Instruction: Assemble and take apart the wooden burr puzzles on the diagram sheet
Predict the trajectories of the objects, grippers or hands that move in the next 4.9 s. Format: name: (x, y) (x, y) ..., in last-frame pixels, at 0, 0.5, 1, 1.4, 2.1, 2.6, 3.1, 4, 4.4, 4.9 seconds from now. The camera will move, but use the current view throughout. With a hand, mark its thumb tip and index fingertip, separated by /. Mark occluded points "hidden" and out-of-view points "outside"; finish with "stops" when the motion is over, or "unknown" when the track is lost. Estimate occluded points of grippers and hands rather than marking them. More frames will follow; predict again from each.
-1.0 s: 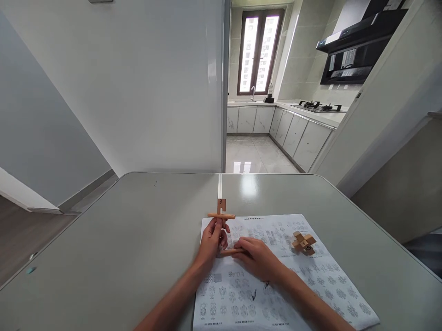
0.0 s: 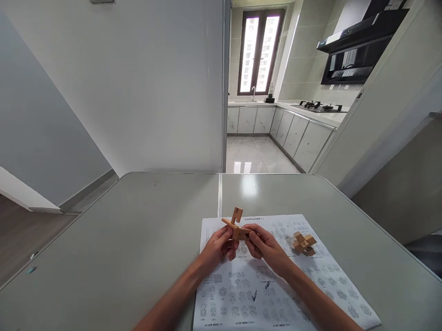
dark wooden cross puzzle: (235, 225) (236, 225) (242, 234) (245, 228) (284, 217) stops
light wooden burr puzzle: (304, 244) (304, 244) (304, 244) (304, 244) (304, 244) (304, 244) (304, 244) (302, 240) (254, 242) (238, 238)
left hand: (233, 227)/(239, 233) (236, 229)/(240, 238) (245, 244)/(241, 257) (243, 238)/(242, 255) (244, 239)/(245, 251) (242, 239)/(242, 245) (234, 230)/(231, 235) (238, 233)/(234, 238) (249, 248)/(244, 233) (249, 249)/(243, 230)
right hand: (250, 231)/(242, 231) (252, 227)/(244, 231) (250, 228)/(246, 233) (253, 226)/(248, 231) (272, 214)/(273, 215) (263, 217)/(260, 222) (255, 220)/(254, 231) (302, 244)/(307, 246) (263, 244)/(261, 243) (248, 234)/(247, 239)

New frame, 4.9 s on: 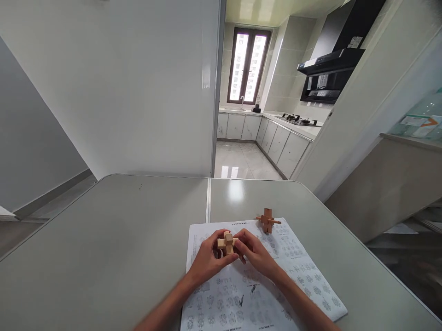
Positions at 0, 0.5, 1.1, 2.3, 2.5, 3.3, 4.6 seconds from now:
left hand: (238, 255)/(232, 236) (237, 253)/(232, 238) (236, 250)/(226, 232) (236, 257)/(229, 229) (236, 256)/(227, 226) (232, 249)/(235, 242) (230, 247)/(236, 236)
right hand: (237, 240)/(236, 245) (236, 244)/(236, 247) (233, 248)/(227, 241) (237, 252)/(230, 247) (237, 250)/(231, 248) (233, 254)/(233, 254) (231, 256)/(229, 245)

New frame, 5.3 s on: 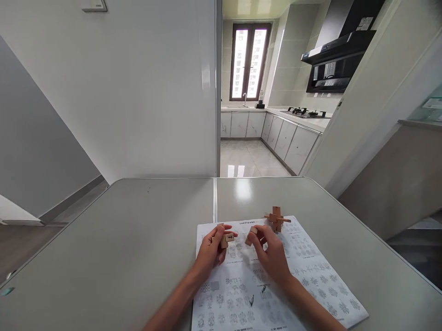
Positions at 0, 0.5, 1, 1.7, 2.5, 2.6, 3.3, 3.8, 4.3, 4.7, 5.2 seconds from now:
light wooden burr puzzle: (227, 238) (224, 235) (226, 240) (232, 239) (236, 238) (236, 238) (236, 236) (230, 232) (233, 242) (234, 243) (237, 247)
light notched wooden piece: (251, 236) (255, 242) (253, 249) (250, 248) (250, 248) (250, 248) (250, 248) (250, 248) (250, 248) (250, 248) (248, 244)
light notched wooden piece: hidden hidden hidden hidden hidden hidden hidden (244, 229) (256, 240) (261, 248) (256, 244)
left hand: (223, 225)/(232, 229) (222, 226)/(230, 229) (225, 228)/(233, 235) (237, 239)/(236, 233) (240, 242)/(236, 233) (239, 242)/(235, 231) (237, 239)/(232, 230) (232, 234)/(230, 227) (234, 245)/(234, 241) (238, 250)/(236, 243) (244, 262)/(241, 240)
right hand: (253, 234)/(252, 236) (253, 230)/(253, 232) (251, 234)/(254, 240) (251, 236)/(249, 237) (247, 243)/(245, 240) (247, 243)/(245, 240) (247, 243)/(244, 239) (255, 232)/(250, 229) (261, 225)/(259, 238) (258, 229)/(266, 245) (255, 229)/(254, 236)

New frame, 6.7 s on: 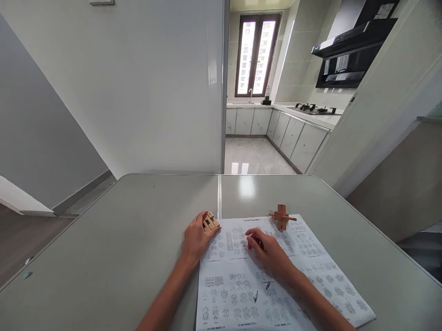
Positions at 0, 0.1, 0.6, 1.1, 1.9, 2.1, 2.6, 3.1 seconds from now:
dark wooden cross puzzle: (281, 217) (281, 217) (281, 217) (281, 217) (283, 217) (283, 217) (281, 214) (261, 220)
left hand: (219, 227)/(210, 213) (217, 227)/(208, 213) (229, 234)/(227, 222) (239, 252)/(234, 257) (242, 255)/(237, 261) stops
right hand: (249, 237)/(246, 239) (249, 238)/(246, 239) (249, 239)/(246, 243) (252, 233)/(250, 238) (280, 217)/(277, 215) (280, 216)/(278, 217) (276, 216)/(275, 222) (257, 228)/(257, 244)

